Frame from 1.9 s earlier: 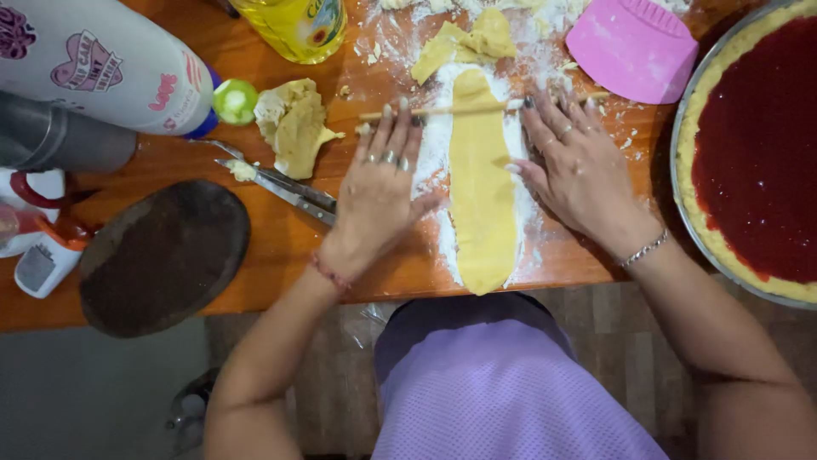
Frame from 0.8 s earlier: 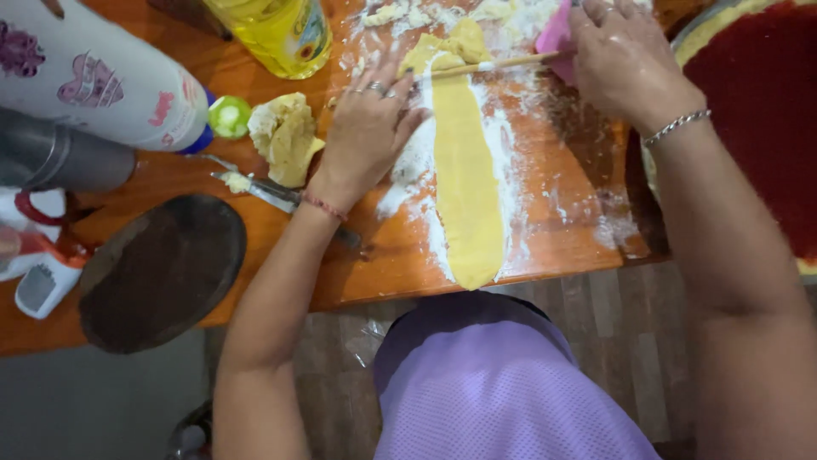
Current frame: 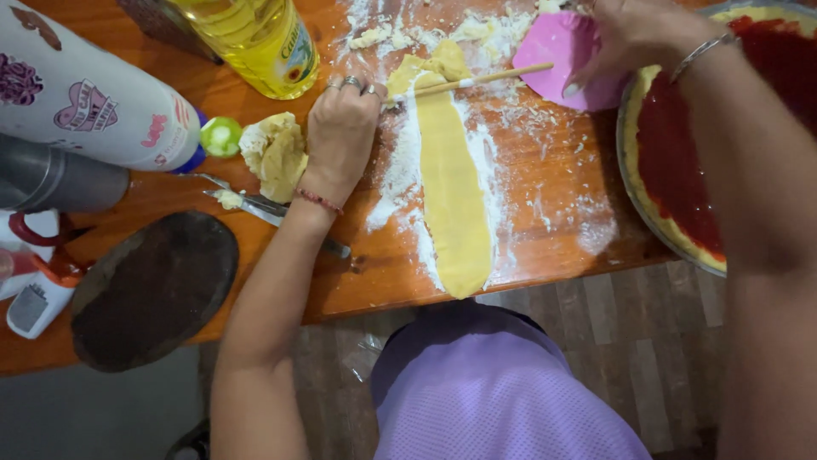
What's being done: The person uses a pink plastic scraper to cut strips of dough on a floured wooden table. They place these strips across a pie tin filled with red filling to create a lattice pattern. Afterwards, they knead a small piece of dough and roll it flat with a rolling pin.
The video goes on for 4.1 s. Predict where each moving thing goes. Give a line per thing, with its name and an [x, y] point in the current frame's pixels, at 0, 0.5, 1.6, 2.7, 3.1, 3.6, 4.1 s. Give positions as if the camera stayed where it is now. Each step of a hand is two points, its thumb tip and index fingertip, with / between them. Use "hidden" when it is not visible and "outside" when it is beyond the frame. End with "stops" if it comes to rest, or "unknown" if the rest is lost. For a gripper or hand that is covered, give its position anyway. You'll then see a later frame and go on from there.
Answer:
thin wooden rolling stick: [457, 84] [458, 90] [432, 90] stops
pink plastic scraper: [568, 60] hidden [481, 88] [425, 148] [419, 152] [440, 159] [431, 180]
left hand: [365, 85]/[365, 99] [371, 88]/[365, 86] [394, 148]/[387, 135] [367, 260]/[369, 244] stops

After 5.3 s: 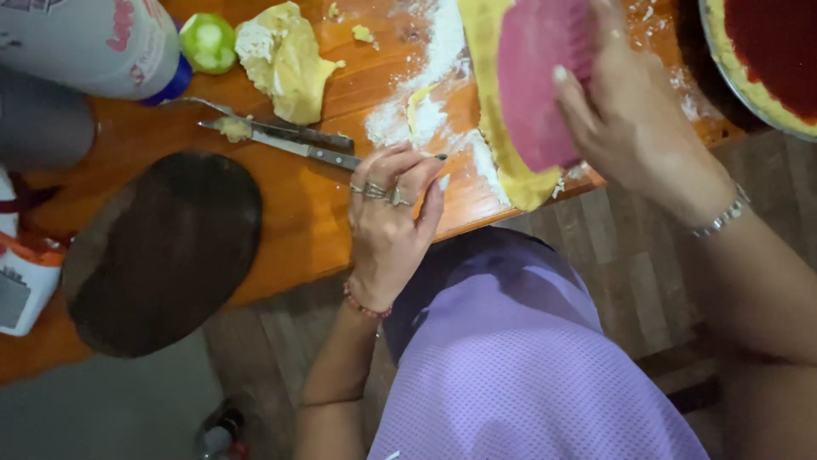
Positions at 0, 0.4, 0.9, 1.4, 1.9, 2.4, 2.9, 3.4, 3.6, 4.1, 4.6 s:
pink plastic scraper: [543, 83] [524, 126] [515, 138] [483, 98] [529, 6] [526, 4] [521, 8] [512, 29] [505, 37] [501, 51] [579, 63]
left hand: [437, 175]/[437, 163] [437, 176]/[441, 160] [434, 179]/[433, 155] [403, 162]/[408, 133] [410, 162]/[414, 141] stops
right hand: [558, 65]/[564, 39] [549, 129]/[552, 35] [529, 145]/[528, 63] [519, 111]/[528, 7] outside outside outside outside/[574, 16] outside/[562, 24] [535, 22]/[546, 23] [596, 35]/[603, 7]

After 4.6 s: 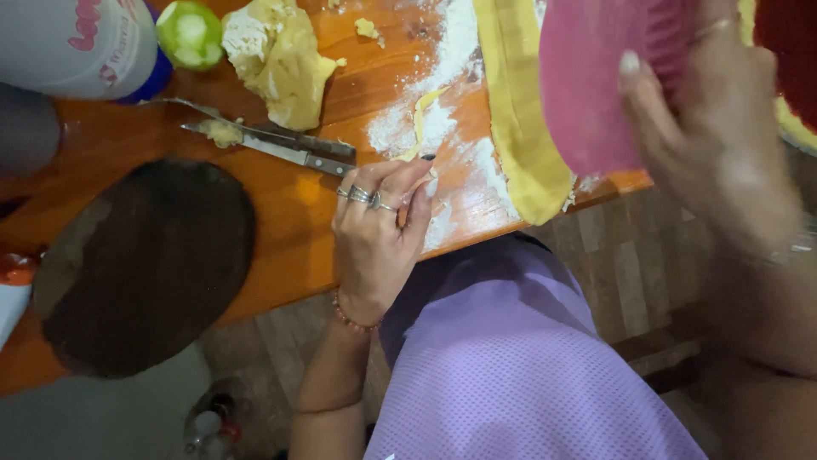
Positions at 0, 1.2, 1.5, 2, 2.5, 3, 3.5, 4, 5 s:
pink plastic scraper: [606, 83] [567, 143] [555, 156] [625, 165] [534, 221] [656, 79] outside outside [550, 31]
left hand: [422, 185]/[427, 165] [421, 188]/[427, 169] [423, 188]/[428, 169] [421, 188]/[428, 172] [406, 181]/[415, 165] [438, 192]/[443, 171] [428, 197]/[432, 178] [426, 194]/[433, 178] [434, 185]/[434, 168]
right hand: [629, 54]/[638, 23] [604, 140]/[602, 108] [581, 156]/[569, 83] [644, 208]/[675, 142] [612, 207]/[555, 202] [676, 101]/[705, 39] outside outside outside/[628, 10]

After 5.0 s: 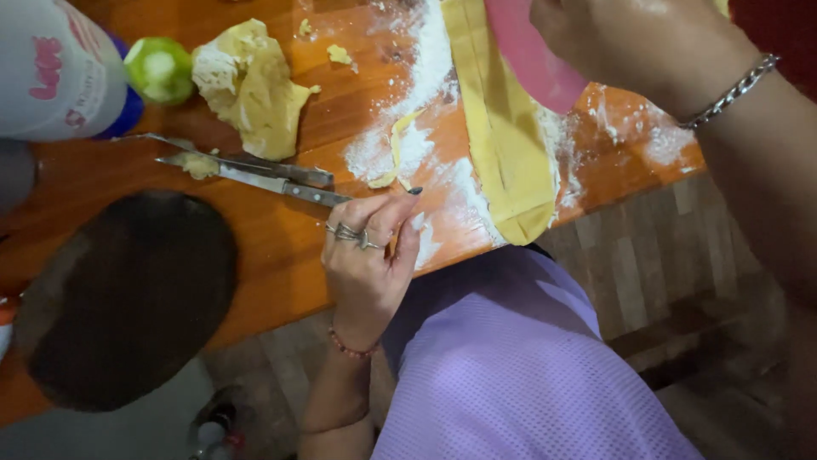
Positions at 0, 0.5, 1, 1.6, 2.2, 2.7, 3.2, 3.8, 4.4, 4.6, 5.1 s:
pink plastic scraper: [531, 51] [525, 66] [518, 84] [573, 157] [568, 154] [558, 173] [673, 131] [598, 71] [608, 85] stops
long yellow dough strip: [475, 109] [475, 109] [475, 109] [475, 109] [475, 109] [475, 109] [475, 109] [475, 109] [475, 101] [482, 103] [516, 112]
left hand: [416, 214]/[415, 198] [416, 213]/[418, 198] [408, 216]/[416, 200] [410, 218]/[419, 201] [410, 218]/[421, 203] [411, 220]/[419, 204] [431, 214]/[437, 191] [474, 42]/[465, 21] [458, 15]/[443, 4] [465, 18]/[457, 4] [538, 77]/[515, 17]

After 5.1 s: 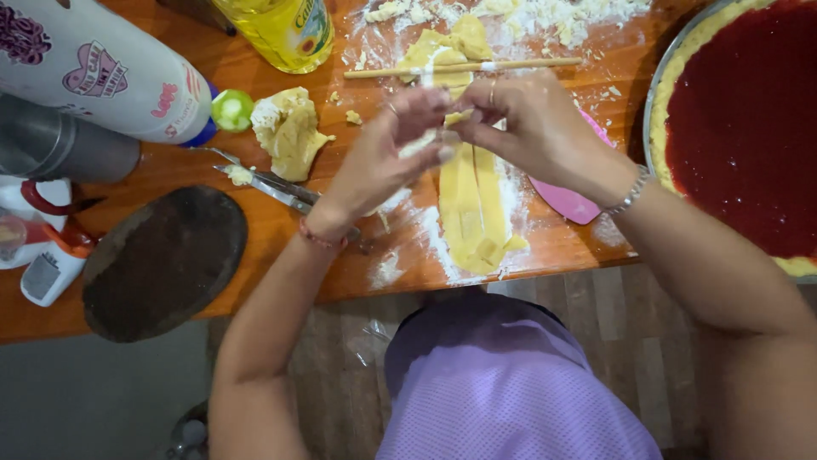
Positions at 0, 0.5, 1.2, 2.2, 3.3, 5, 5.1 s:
long yellow dough strip: [452, 172] [474, 135] outside outside outside outside outside
left hand: [456, 150]/[452, 110] [465, 211]/[479, 204] [711, 53]/[691, 63] outside [789, 8]/outside outside outside
right hand: [452, 128]/[461, 130] [489, 78]/[494, 64] outside outside outside outside outside

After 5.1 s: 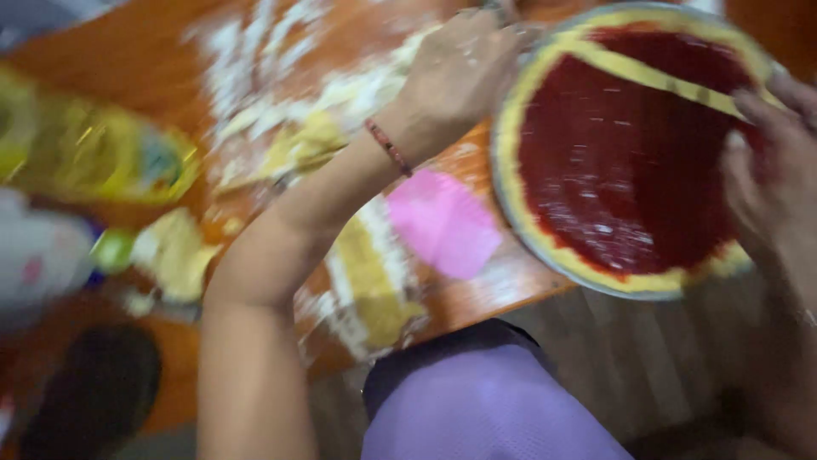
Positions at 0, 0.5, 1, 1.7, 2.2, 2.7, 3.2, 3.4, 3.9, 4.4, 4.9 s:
long yellow dough strip: [359, 275] [359, 275] [343, 272] [345, 267] [330, 287] [323, 257] [322, 249] [323, 251] [342, 290] [406, 252] [577, 172]
left hand: [520, 61]/[512, 67] [292, 212]/[282, 214] [269, 234]/[261, 230] [286, 218]/[279, 213] [303, 251]/[297, 229] [340, 304]/[347, 293] [264, 308]/[276, 328] [244, 309]/[266, 326] [311, 331]/[330, 342] [365, 284]/[358, 291] [518, 162]/[499, 174]
right hand: [740, 138]/[732, 105] [352, 235]/[339, 222] [325, 212]/[316, 196] [322, 209]/[318, 189] [314, 234]/[309, 228] [302, 208]/[301, 194] [364, 200]/[345, 194] [377, 226]/[362, 215] [349, 285]/[326, 270] [439, 270]/[438, 269] [640, 190]/[636, 204]

